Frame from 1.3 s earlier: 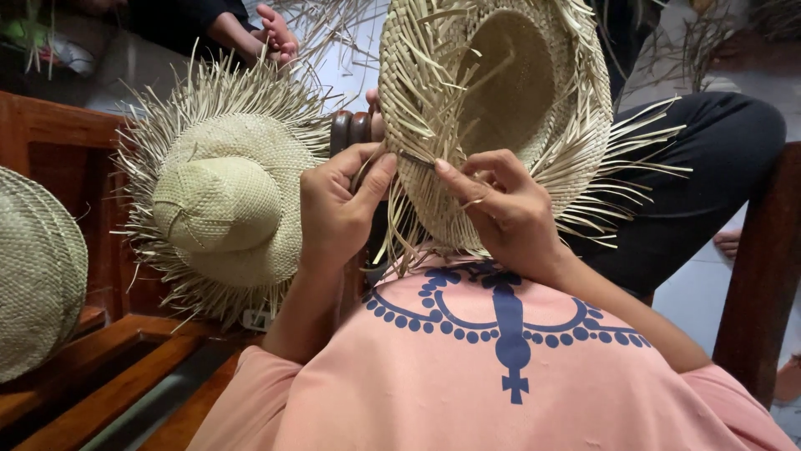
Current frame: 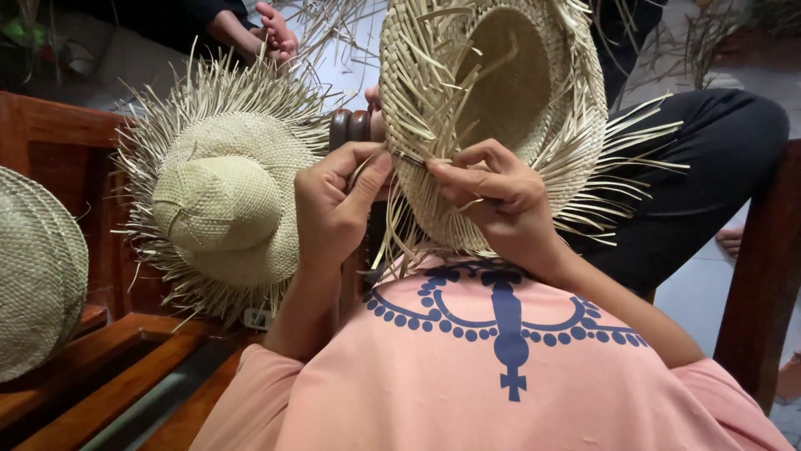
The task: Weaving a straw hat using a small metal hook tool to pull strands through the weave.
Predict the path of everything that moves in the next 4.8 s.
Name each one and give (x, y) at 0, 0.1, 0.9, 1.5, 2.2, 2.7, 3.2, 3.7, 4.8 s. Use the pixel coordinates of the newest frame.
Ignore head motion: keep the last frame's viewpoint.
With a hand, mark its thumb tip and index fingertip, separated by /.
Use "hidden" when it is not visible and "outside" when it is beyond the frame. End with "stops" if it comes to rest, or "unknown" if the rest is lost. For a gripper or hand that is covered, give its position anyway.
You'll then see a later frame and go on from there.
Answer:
unfinished woven straw hat: (493, 113) (493, 111) (491, 114) (484, 113) stops
small metal hook tool: (414, 160) (414, 160) (412, 166) (403, 159) (396, 153) (388, 152) (387, 155) (385, 155) (403, 170)
left hand: (385, 150)/(400, 155) (384, 153)/(402, 156) (385, 168)/(395, 180) (377, 168)/(387, 180) (369, 143)/(383, 161) (361, 147)/(357, 148) (362, 146)/(360, 143) (342, 133)/(359, 141) (382, 161)/(395, 163)
right hand: (447, 191)/(435, 168) (454, 189)/(436, 165) (445, 194)/(430, 171) (438, 171)/(429, 165) (417, 174)/(417, 154) (413, 179)/(414, 156) (413, 182)/(411, 160) (416, 179)/(412, 160) (437, 209)/(416, 189)

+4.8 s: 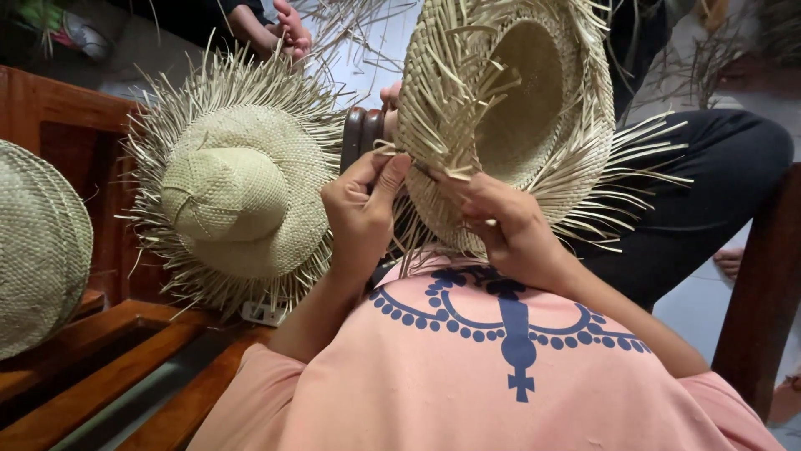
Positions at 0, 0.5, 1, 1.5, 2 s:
small metal hook tool: (424, 168) (446, 180) (450, 186) (455, 183) (487, 179)
left hand: (405, 157)/(417, 160) (401, 156)/(410, 144) (398, 153)/(410, 140) (396, 154)/(405, 146) (420, 155)/(419, 140)
right hand: (454, 208)/(436, 187) (479, 217)/(459, 188) (484, 218)/(459, 192) (484, 215)/(463, 184) (479, 202)/(477, 166)

